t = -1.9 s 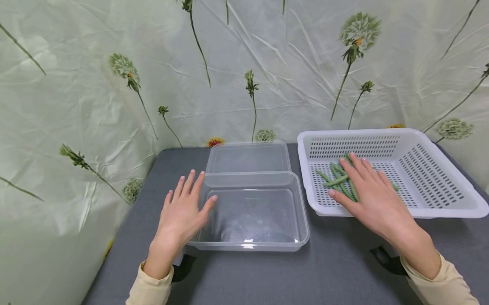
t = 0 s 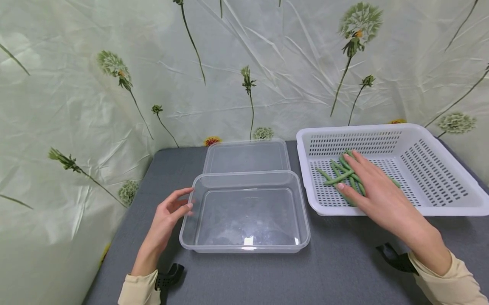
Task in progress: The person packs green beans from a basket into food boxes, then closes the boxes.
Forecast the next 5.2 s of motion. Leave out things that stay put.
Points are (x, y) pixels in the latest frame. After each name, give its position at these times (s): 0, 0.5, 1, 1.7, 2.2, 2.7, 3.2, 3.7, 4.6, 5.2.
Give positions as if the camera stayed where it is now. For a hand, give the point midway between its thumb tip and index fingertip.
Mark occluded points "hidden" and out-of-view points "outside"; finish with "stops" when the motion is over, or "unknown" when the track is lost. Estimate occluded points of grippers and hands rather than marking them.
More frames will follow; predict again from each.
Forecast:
green bean: (345, 175) (345, 175) (345, 175) (345, 175) (345, 175) (345, 175) (345, 175) (346, 174) (353, 165) (368, 157)
right hand: (340, 172) (343, 170) (353, 161) (366, 156) (355, 159) (344, 159) (345, 169) (341, 176) (348, 166) (361, 151)

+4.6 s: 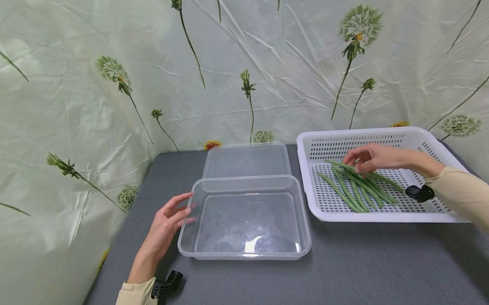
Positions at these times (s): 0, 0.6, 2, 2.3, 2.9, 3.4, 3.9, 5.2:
green bean: (355, 169) (370, 161) (353, 164) (344, 167) (315, 177) (286, 194) (269, 207) (239, 224)
right hand: (350, 169) (363, 154) (351, 156) (341, 160) (314, 171) (282, 190) (263, 201) (259, 203)

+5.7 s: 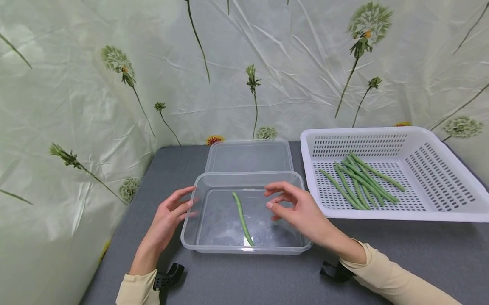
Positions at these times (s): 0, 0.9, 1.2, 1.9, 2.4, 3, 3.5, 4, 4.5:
right hand: (264, 199) (298, 185) (310, 181) (340, 166) (349, 152) (362, 147) (361, 156) (363, 162) (362, 166)

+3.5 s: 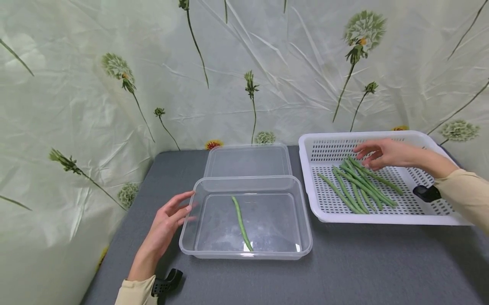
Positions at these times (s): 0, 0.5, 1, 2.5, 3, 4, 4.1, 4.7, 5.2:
green bean: (377, 177) (377, 177) (377, 177) (376, 165) (373, 165) (368, 161) (368, 161) (350, 172) (334, 175)
right hand: (358, 160) (361, 166) (360, 169) (367, 161) (365, 158) (362, 150) (361, 151) (348, 161) (333, 165)

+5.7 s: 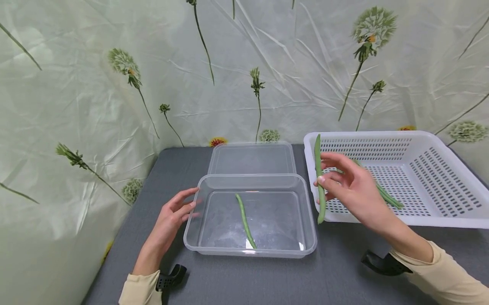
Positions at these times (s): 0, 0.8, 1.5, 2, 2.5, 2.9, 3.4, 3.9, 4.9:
green bean: (319, 179) (277, 201) (270, 214) (260, 220) stops
right hand: (317, 171) (270, 193) (261, 204) (261, 207) (261, 202) (265, 199) (287, 193) (321, 179) (348, 153)

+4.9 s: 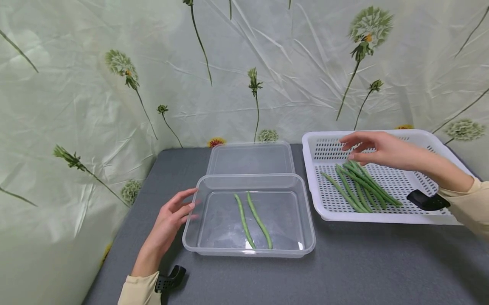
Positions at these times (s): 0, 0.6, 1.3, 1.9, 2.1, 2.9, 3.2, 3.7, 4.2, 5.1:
green bean: (372, 186) (372, 186) (372, 186) (369, 182) (367, 180) (361, 173) (362, 170) (364, 168) (364, 164) (353, 166)
right hand: (345, 152) (356, 159) (356, 173) (355, 173) (355, 172) (350, 162) (352, 160) (356, 154) (356, 150) (347, 146)

